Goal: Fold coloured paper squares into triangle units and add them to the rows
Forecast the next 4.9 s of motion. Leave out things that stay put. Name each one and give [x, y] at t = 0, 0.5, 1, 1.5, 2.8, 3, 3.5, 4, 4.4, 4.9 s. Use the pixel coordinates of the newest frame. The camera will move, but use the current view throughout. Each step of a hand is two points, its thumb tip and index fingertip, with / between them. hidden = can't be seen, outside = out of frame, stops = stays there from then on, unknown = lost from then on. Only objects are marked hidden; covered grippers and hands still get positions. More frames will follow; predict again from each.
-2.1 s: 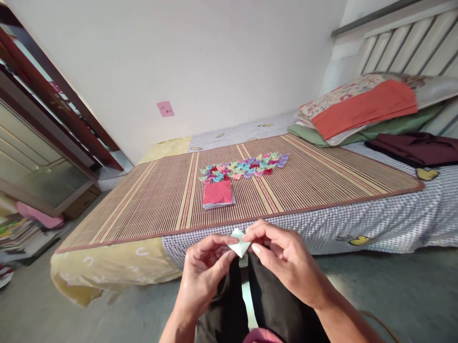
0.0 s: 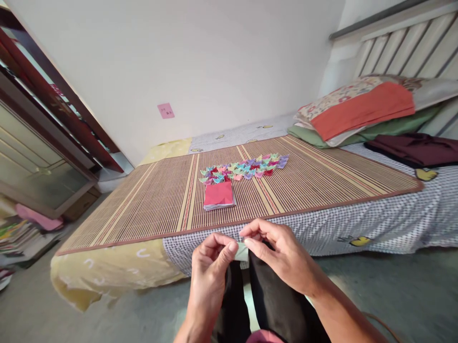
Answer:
pale green folded paper unit: [241, 251] [248, 257] [245, 246] [240, 248] [231, 240] [232, 241] [232, 238] [230, 237] [231, 244] [230, 245]
left hand: [237, 240]/[234, 250] [245, 250]/[240, 260] [248, 254]/[243, 264] [243, 251]/[239, 245] [233, 249]/[231, 252] [233, 249]/[230, 255] [232, 241]/[224, 245] [233, 239]/[232, 253] [234, 241]/[230, 252] [232, 243]/[230, 258]
right hand: [244, 242]/[242, 244] [244, 239]/[258, 259] [247, 251]/[255, 263] [248, 247]/[253, 262] [239, 243]/[240, 252] [241, 243]/[241, 251] [241, 240]/[244, 246] [237, 238]/[239, 249] [237, 242]/[243, 258] [237, 248]/[243, 267]

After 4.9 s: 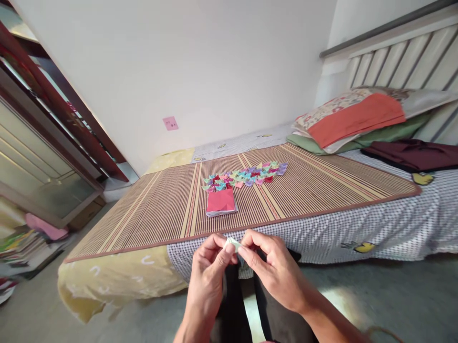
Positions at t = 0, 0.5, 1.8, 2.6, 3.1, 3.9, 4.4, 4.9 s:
pale green folded paper unit: [232, 245] [233, 245] [246, 241] [226, 223] [232, 221] [230, 215] [231, 215] [239, 221]
left hand: [234, 243]/[231, 258] [236, 242]/[234, 256] [241, 234]/[240, 240] [226, 218]/[228, 225] [234, 214]/[234, 224] [228, 219]/[232, 221] [228, 217]/[231, 218] [231, 212]/[231, 208]
right hand: [238, 246]/[244, 265] [241, 244]/[248, 262] [253, 239]/[262, 253] [232, 216]/[234, 226] [234, 211]/[235, 219] [241, 204]/[239, 212] [240, 208]/[239, 214] [241, 208]/[239, 216]

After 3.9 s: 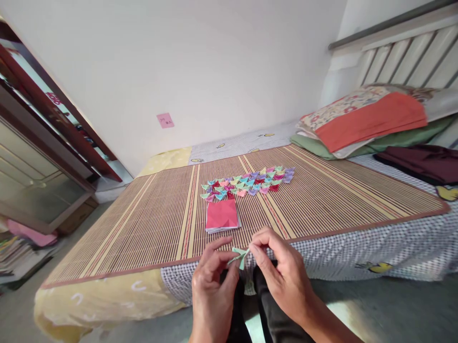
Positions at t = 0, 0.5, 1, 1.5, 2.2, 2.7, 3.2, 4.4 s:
pale green folded paper unit: [240, 256] [241, 256] [251, 266] [245, 258] [247, 269] [249, 269] [248, 264] [248, 264]
left hand: [236, 258]/[241, 261] [237, 257]/[241, 260] [242, 257]/[241, 245] [252, 262]/[246, 252] [246, 267]/[249, 274] [248, 268]/[250, 274] [241, 264]/[248, 270] [247, 265]/[253, 270]
right hand: [254, 244]/[253, 255] [252, 246]/[251, 256] [253, 245]/[251, 258] [256, 256]/[258, 262] [258, 265]/[262, 280] [257, 267]/[257, 272] [264, 257]/[260, 262] [259, 260]/[253, 271]

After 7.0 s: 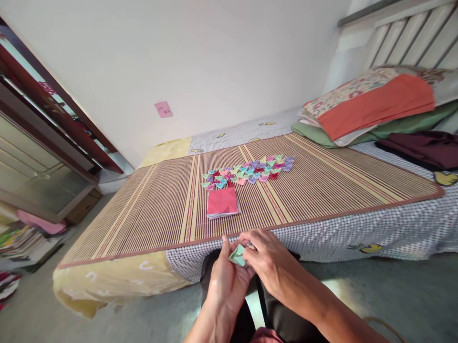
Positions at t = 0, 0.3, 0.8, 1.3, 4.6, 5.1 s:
pale green folded paper unit: [238, 254] [237, 255] [239, 256] [245, 252] [284, 174] [284, 174]
right hand: [247, 256]/[243, 265] [251, 249]/[244, 254] [253, 246]/[252, 253] [258, 240]/[255, 247] [287, 167]/[290, 164] [283, 175]/[286, 172]

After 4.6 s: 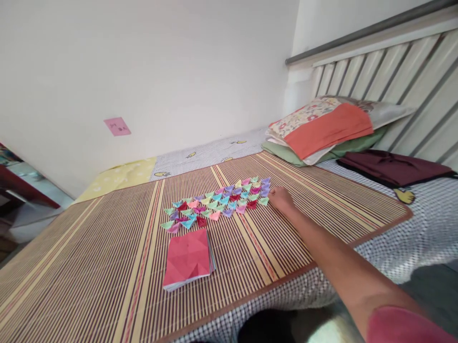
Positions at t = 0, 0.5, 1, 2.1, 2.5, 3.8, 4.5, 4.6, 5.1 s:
red paper square: [188, 256] [188, 256] [188, 256] [188, 255] [188, 255] [196, 243] outside hidden outside
right hand: [266, 193]/[268, 189] [264, 204]/[266, 199] [205, 272]/[200, 268] [188, 270]/[189, 254] [190, 269]/[189, 256] [192, 245]/[194, 239] outside unknown

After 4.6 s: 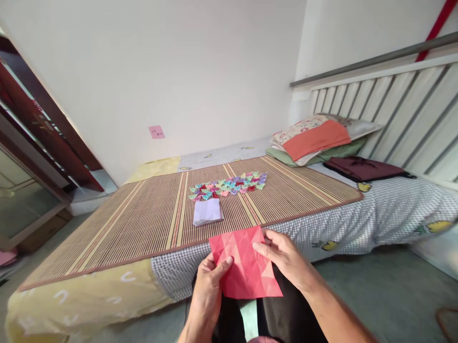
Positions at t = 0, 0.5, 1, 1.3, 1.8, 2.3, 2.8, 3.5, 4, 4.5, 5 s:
red paper square: [244, 263] [257, 245] [258, 252] [246, 255] [239, 255] [235, 259] [235, 256] [238, 257] [239, 254] [242, 255] [245, 255]
left hand: [234, 256]/[233, 250] [244, 260]/[243, 259] [244, 259]/[245, 257] [235, 269]/[233, 271] [231, 265]/[219, 254] [241, 253]/[236, 250] [241, 251]/[234, 251] [251, 257]/[245, 251] [252, 252]/[245, 245] [245, 251]/[240, 247] [236, 249]/[234, 249]
right hand: [253, 247]/[248, 240] [272, 237]/[265, 229] [274, 252]/[270, 245] [276, 243]/[258, 243] [256, 252]/[253, 254] [251, 254]/[255, 266] [260, 249]/[263, 254] [264, 250]/[268, 258] [256, 252]/[268, 265] [261, 251]/[268, 264] [266, 249]/[272, 262]

